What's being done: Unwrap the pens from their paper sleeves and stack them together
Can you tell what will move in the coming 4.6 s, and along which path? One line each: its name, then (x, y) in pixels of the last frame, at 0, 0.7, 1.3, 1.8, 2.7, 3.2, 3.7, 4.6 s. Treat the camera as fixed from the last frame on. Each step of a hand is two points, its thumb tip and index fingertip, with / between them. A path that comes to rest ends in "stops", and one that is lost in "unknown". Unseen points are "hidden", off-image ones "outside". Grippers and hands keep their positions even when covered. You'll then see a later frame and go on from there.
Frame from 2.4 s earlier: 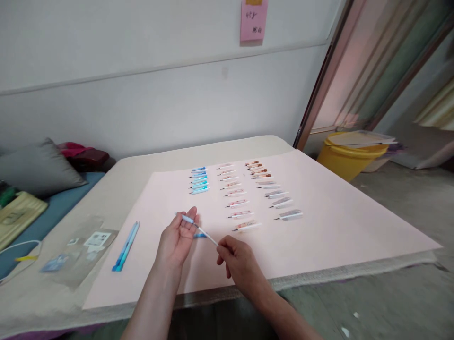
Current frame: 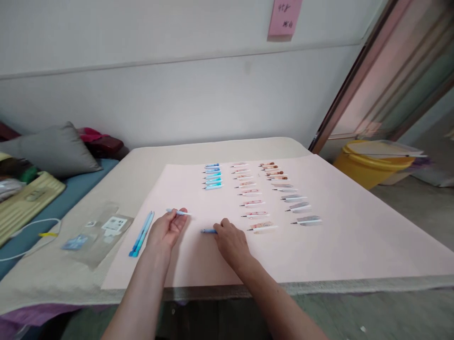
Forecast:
light blue pen front barrel: (177, 212) (173, 210) (165, 207) (166, 207) (166, 206) stops
white pen refill: (184, 213) (179, 210) (172, 207) (173, 206) (172, 206) stops
blue pen rear barrel: (211, 231) (216, 224) (211, 216) (209, 215) (211, 217) (213, 218) hidden hidden
left hand: (176, 211)/(174, 210) (172, 211)/(169, 209) (165, 207)/(162, 206) stops
right hand: (221, 234)/(218, 233) (221, 228)/(219, 230) (216, 218)/(215, 218) (212, 216)/(211, 215) (202, 210)/(201, 211) (210, 204)/(207, 206) (205, 210)/(200, 213) (210, 211)/(210, 207)

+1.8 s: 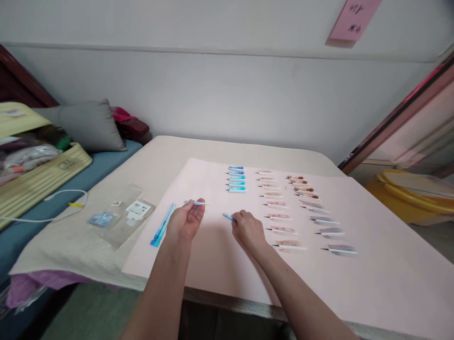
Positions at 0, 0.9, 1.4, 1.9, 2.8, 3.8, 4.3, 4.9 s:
light blue pen front barrel: (194, 202) (195, 201) (193, 202) (194, 201) (192, 201) (216, 206) (230, 208) (239, 210)
white pen refill: (201, 203) (200, 203) (199, 202) (200, 202) (198, 201) (226, 211) (238, 218) hidden
blue pen rear barrel: (232, 218) (234, 221) (235, 223) hidden hidden (247, 229) (252, 233) (255, 238)
left hand: (193, 201)/(191, 200) (193, 201)/(190, 199) (192, 200)/(190, 199) (193, 200)/(191, 199) (191, 200)/(189, 198) (218, 203)/(216, 205) (234, 202)/(231, 205) (246, 208)/(243, 211)
right hand: (236, 221)/(234, 219) (225, 212)/(223, 212) (235, 208)/(231, 209) (228, 213)/(222, 214) (235, 215)/(234, 210) (251, 237)/(249, 238) (255, 237)/(251, 236) (257, 240)/(255, 245)

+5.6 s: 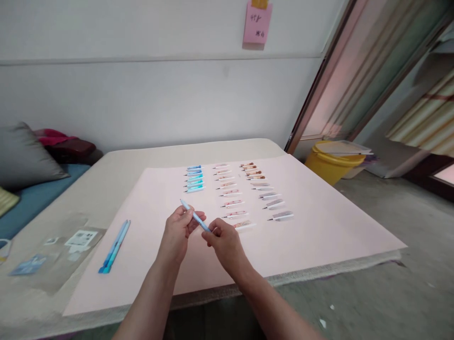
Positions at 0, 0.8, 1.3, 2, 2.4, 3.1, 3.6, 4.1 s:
light blue pen front barrel: (190, 211) (189, 212) (190, 212) (191, 213) (191, 213) (131, 228) stops
blue pen rear barrel: (206, 229) (203, 231) (204, 231) (204, 237) (202, 238) hidden hidden (120, 253)
left hand: (194, 209)/(194, 210) (194, 211)/(192, 208) (193, 210)/(191, 204) (192, 211)/(187, 205) (195, 216)/(192, 213) (121, 233)/(124, 233) (125, 238)/(125, 239) (150, 222)/(152, 226)
right hand: (206, 233)/(209, 237) (207, 235)/(208, 243) (205, 235)/(206, 243) (201, 233)/(203, 240) (199, 233)/(200, 240) (199, 238)/(197, 236) (200, 240)/(198, 241) (195, 260)/(189, 264)

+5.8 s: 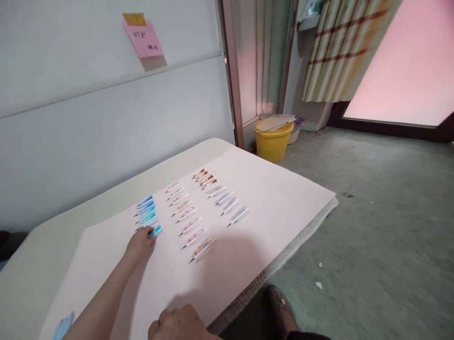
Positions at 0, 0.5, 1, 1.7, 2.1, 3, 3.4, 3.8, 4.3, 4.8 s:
pale aqua pen front barrel: (154, 235) (168, 269) (166, 284) (158, 291) (158, 291) (154, 295) (156, 300) (156, 298) (137, 295) (113, 300)
white pen refill: hidden (168, 271) (167, 285) (166, 281) stops
teal pen rear barrel: (155, 231) (167, 265) (166, 276) (162, 279) stops
left hand: (154, 235)/(154, 232) (164, 272)/(166, 265) (148, 293)/(150, 280) (137, 302)/(140, 302) (150, 302)/(154, 297) (141, 309)/(140, 318) (144, 317)/(143, 325) (135, 294)/(135, 303) (146, 294)/(149, 291) (118, 298)/(118, 296)
right hand: (159, 327)/(156, 336) outside outside (170, 324)/(168, 318) (168, 308)/(164, 290) (168, 307)/(161, 291) (172, 299)/(172, 296) (174, 294)/(169, 294) (159, 291)/(159, 293) (181, 283)/(174, 275)

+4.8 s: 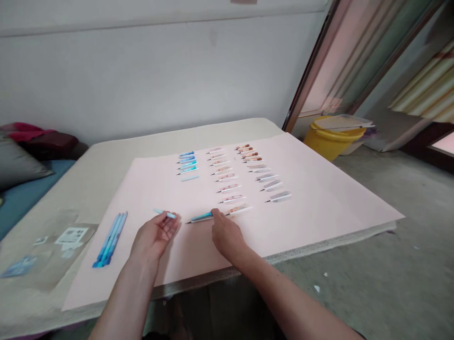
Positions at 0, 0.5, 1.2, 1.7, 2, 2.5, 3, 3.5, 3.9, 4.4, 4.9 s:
pale aqua pen front barrel: (166, 213) (166, 212) (166, 212) (166, 212) (166, 212) (166, 212) (166, 212) (166, 212) (168, 212) (175, 212) (182, 214)
white pen refill: (201, 220) (200, 229) (198, 229) (200, 225) (200, 227) (198, 226) (190, 225) (187, 223) (186, 228) (190, 225) (193, 225)
left hand: (168, 214)/(168, 213) (167, 213)/(168, 212) (167, 213)/(167, 211) (168, 213)/(168, 211) (168, 213)/(168, 211) (167, 213)/(167, 211) (165, 213)/(166, 209) (165, 214)/(166, 208) (167, 214)/(168, 208) (176, 214)/(176, 210) (185, 216)/(186, 213)
right hand: (219, 225)/(212, 217) (220, 230)/(213, 227) (217, 231)/(211, 229) (215, 231)/(210, 228) (214, 233)/(209, 231) (215, 234)/(209, 233) (207, 237)/(204, 237) (205, 239)/(202, 240) (203, 242)/(201, 243) (203, 237)/(202, 239) (205, 234)/(203, 237)

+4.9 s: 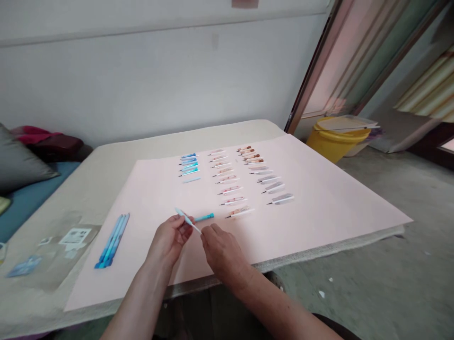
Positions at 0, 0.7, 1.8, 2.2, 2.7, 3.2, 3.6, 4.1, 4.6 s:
pale aqua pen front barrel: (183, 215) (189, 218) (174, 213) (165, 213) (165, 213) (171, 210) stops
white pen refill: (194, 227) (197, 224) (184, 218) (175, 216) (176, 217) hidden hidden hidden hidden
teal pen rear barrel: (204, 217) (204, 217) (202, 218) (201, 223) (196, 223) (193, 224) (192, 228) (191, 229) (187, 236)
left hand: (186, 218)/(187, 214) (195, 219)/(197, 219) (178, 213)/(177, 213) (167, 213)/(164, 212) (169, 211)/(167, 212) (178, 210)/(177, 210) (181, 211)/(182, 211) stops
right hand: (206, 236)/(204, 239) (207, 232)/(201, 231) (212, 214)/(210, 213) (211, 225)/(206, 226) (205, 227)/(204, 227) (202, 229)/(202, 232) (198, 232)/(196, 237) (198, 234)/(193, 239) (189, 238)/(187, 241)

